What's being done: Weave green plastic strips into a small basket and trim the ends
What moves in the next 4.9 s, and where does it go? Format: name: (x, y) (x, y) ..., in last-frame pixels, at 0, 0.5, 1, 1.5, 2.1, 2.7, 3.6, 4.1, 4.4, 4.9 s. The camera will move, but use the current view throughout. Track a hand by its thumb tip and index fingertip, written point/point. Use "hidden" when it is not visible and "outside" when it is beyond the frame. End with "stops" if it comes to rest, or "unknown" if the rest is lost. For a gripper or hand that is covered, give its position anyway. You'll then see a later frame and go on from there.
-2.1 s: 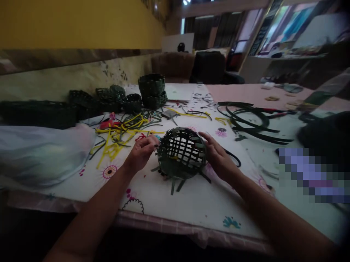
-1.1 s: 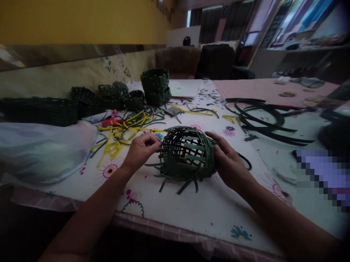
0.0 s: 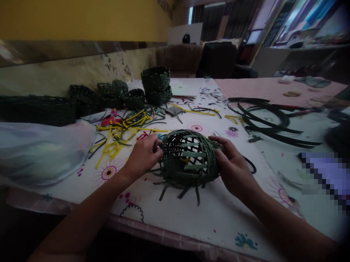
left hand: (157, 149)/(158, 149) (158, 149)/(157, 151) (161, 148)/(159, 154) (161, 148)/(162, 151) (162, 147)/(159, 149) (162, 145)/(157, 147) (163, 145)/(159, 145) stops

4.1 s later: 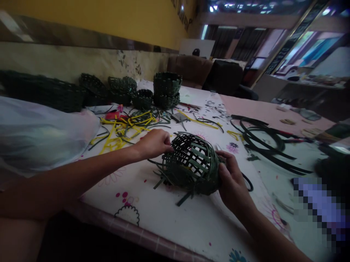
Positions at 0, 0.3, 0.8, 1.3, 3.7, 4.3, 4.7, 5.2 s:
left hand: (171, 150)/(166, 149) (172, 147)/(166, 148) (171, 147)/(167, 148) (172, 147)/(174, 146) (168, 152)/(164, 152) (168, 151)/(165, 153) (168, 152)/(166, 151) (168, 153)/(166, 154)

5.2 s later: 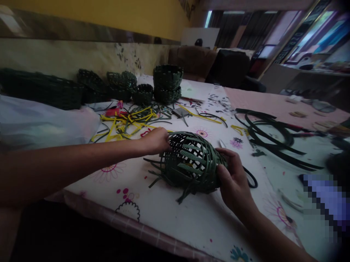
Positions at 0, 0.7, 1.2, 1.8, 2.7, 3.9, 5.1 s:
left hand: (168, 149)/(165, 150) (167, 149)/(165, 149) (168, 148)/(164, 147) (166, 146)/(160, 145) (165, 144)/(167, 144) (166, 146)/(167, 145) (162, 148)/(160, 153)

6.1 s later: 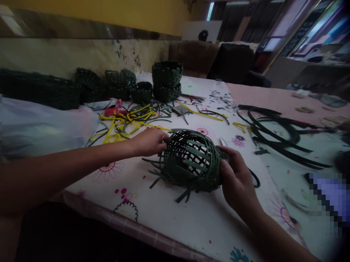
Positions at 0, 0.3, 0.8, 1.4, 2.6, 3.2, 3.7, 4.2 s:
unfinished green woven basket: (193, 160) (191, 161) (192, 160) (191, 160) (190, 159) (190, 159) (191, 159) (206, 160)
left hand: (163, 145)/(162, 149) (165, 146)/(165, 149) (168, 145)/(166, 144) (167, 150)/(163, 150) (167, 147)/(164, 145) (165, 147)/(162, 146) (167, 146)/(167, 143) (174, 154)/(171, 156)

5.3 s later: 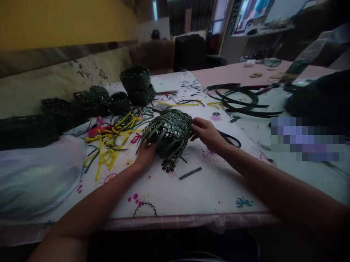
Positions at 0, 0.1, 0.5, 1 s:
unfinished green woven basket: (170, 132) (168, 130) (160, 120) (165, 115)
right hand: (189, 127)/(188, 126) (188, 133)/(186, 130) (170, 148)/(172, 148) (172, 141)/(172, 143)

